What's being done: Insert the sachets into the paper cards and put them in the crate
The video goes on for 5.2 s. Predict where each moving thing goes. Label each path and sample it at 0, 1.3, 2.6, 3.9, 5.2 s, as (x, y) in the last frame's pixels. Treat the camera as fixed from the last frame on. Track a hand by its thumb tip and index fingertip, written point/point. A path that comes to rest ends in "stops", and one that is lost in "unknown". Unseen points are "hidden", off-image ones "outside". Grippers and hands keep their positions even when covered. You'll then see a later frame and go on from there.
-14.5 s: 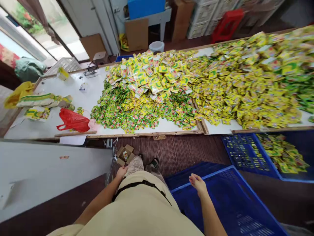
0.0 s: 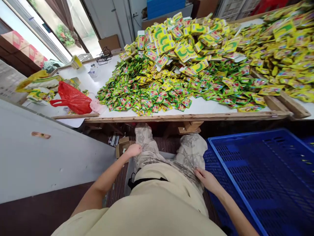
left hand: (143, 150)/(140, 151) (138, 154)/(133, 160) (136, 163)/(133, 170) (128, 164)/(124, 165) (146, 109)/(146, 112)
right hand: (194, 168)/(198, 175) (166, 120)/(170, 117) (167, 122)/(172, 118) (165, 120)/(168, 116) (188, 76)/(193, 70)

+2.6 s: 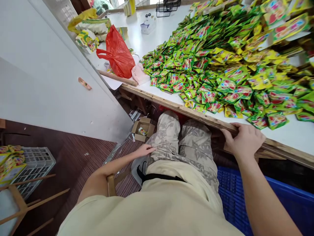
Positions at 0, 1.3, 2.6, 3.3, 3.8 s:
yellow paper card with white flap: hidden hidden outside outside (283, 103)
left hand: (155, 149)/(149, 153) (147, 145)/(142, 144) (203, 98)/(198, 102) stops
right hand: (222, 128)/(233, 126) (224, 125)/(230, 122) outside outside (277, 112)/(290, 100)

